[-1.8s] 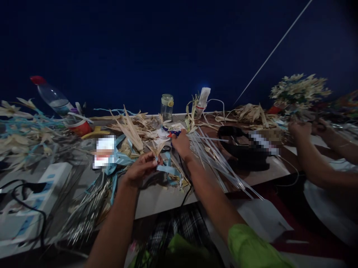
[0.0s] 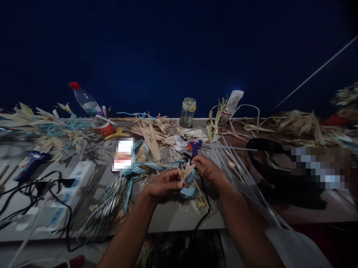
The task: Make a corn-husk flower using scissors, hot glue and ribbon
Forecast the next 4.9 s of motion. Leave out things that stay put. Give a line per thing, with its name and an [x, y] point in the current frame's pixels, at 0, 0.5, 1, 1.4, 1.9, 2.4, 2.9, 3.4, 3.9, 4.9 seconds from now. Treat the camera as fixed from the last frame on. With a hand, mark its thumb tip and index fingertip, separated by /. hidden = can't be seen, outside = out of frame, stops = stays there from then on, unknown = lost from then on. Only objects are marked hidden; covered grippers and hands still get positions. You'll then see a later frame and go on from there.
black-handled scissors: hidden [197, 159] [208, 155] [212, 151] [200, 172] [211, 189] [191, 195] [185, 183] [182, 182] [187, 185]
corn-husk flower: [185, 172] [178, 164] [175, 161] [167, 155] [164, 155] [162, 155] [163, 156] stops
light blue ribbon: [189, 185] [193, 175] [192, 173] [184, 175] [180, 176] [183, 176] [182, 174] [185, 172] stops
left hand: [182, 185]/[183, 184] [177, 178]/[178, 176] [176, 173]/[177, 173] [171, 164]/[167, 162] [167, 160]/[162, 158] [166, 159]/[161, 157] [166, 159]/[161, 157] [169, 160]/[163, 156] [170, 162]/[164, 161] [171, 162]/[170, 162]
right hand: [191, 162]/[193, 166] [202, 167]/[190, 157] [217, 153]/[193, 153] [219, 145]/[202, 143] [204, 175]/[190, 168] [227, 206]/[203, 185] [192, 208]/[182, 197] [183, 191]/[178, 185] [183, 191]/[175, 185] [190, 193]/[181, 189]

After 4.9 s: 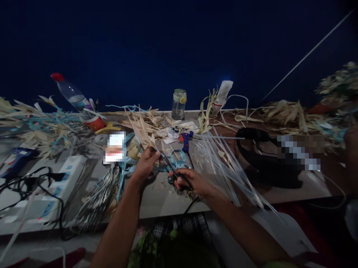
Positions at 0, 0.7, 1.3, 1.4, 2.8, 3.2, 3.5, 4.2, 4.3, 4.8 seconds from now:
right hand: [177, 179]/[170, 177] [177, 184]/[171, 180] [180, 179]/[169, 179] [179, 179]/[169, 179] [178, 175]/[168, 179] [178, 173]/[167, 178] [171, 176]/[165, 177] [173, 171]/[164, 173] [174, 171]/[164, 173] [169, 175]/[165, 174]

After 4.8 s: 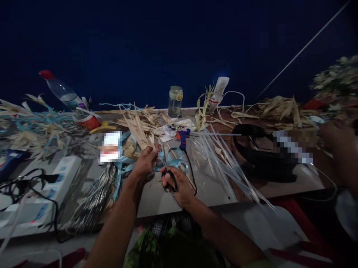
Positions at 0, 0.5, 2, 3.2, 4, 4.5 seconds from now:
left hand: [159, 149]/[159, 151] [159, 149]/[159, 153] [160, 152]/[158, 156] stops
right hand: [166, 173]/[161, 172] [168, 172]/[162, 172] [168, 175]/[164, 176] [168, 174]/[164, 175] [167, 175]/[165, 178] [169, 175]/[168, 180]

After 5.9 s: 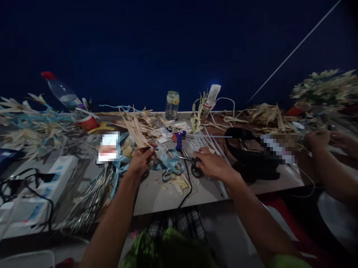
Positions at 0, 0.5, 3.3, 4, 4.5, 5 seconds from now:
blue hot glue gun with orange trigger: [179, 138] [179, 138] [187, 133] [185, 145] [184, 146] [181, 147]
black-handled scissors: [194, 164] [203, 190] stops
left hand: [154, 149]/[155, 147] [155, 151]/[157, 149] [151, 146]/[150, 145] [149, 146]/[146, 145] stops
right hand: [198, 163]/[193, 154] [160, 152]/[158, 148] [183, 135]/[185, 136] [177, 153]/[175, 151] [177, 153]/[176, 151] [174, 155]/[187, 164]

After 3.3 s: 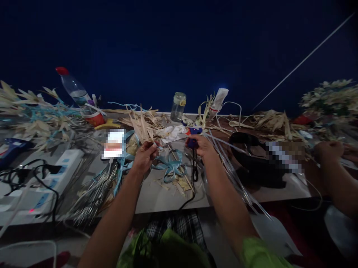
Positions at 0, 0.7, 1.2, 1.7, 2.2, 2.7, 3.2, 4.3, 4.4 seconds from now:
blue hot glue gun with orange trigger: [193, 135] [191, 147] [190, 147] [186, 148] [187, 148] [189, 146] [195, 143] [185, 139] [182, 141]
right hand: [189, 136]/[190, 137] [182, 154]/[180, 152] [182, 154]/[181, 152] [179, 156]/[191, 165] [181, 155]/[193, 164] [181, 154]/[181, 155] [191, 141]/[191, 142] [186, 135]/[183, 136] [186, 135]/[184, 135]

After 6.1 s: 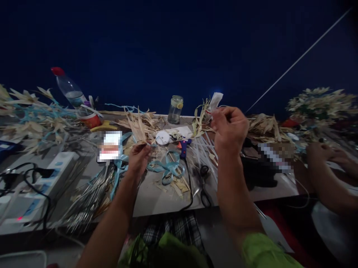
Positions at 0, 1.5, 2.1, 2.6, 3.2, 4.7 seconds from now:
corn-husk flower: [150, 145] [154, 144] [156, 145] [156, 147] [159, 148] [167, 148]
left hand: [151, 147]/[148, 146] [154, 147]/[151, 149] [155, 147]/[152, 148] [156, 147]/[152, 148] [158, 148]/[153, 149] [165, 151]/[166, 154]

